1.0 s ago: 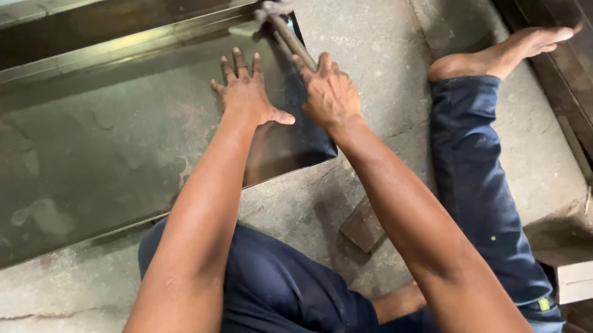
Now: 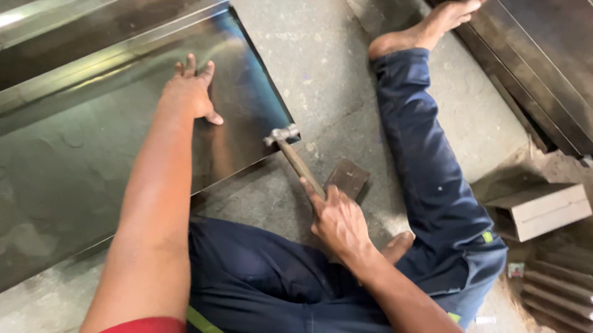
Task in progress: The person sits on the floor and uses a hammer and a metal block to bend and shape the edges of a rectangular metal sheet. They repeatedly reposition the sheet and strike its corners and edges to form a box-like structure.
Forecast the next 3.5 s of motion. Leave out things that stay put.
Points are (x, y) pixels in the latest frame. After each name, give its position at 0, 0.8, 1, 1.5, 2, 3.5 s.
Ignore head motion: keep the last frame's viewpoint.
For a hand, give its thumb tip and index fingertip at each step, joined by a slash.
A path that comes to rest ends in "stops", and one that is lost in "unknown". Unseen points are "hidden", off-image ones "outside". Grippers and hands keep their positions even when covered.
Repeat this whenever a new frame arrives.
wooden-handled hammer: (299, 166) (313, 165) (353, 146) (337, 132) (280, 108) (320, 115)
left hand: (217, 124)/(211, 58) (221, 126)/(214, 60) (228, 125)/(210, 79) (279, 157)/(259, 155) (276, 159)/(259, 159) (287, 153)/(273, 150)
right hand: (319, 218)/(305, 174) (330, 213)/(330, 176) (355, 192)/(367, 158) (339, 177)/(346, 139) (311, 155)/(291, 119) (327, 132)/(323, 111)

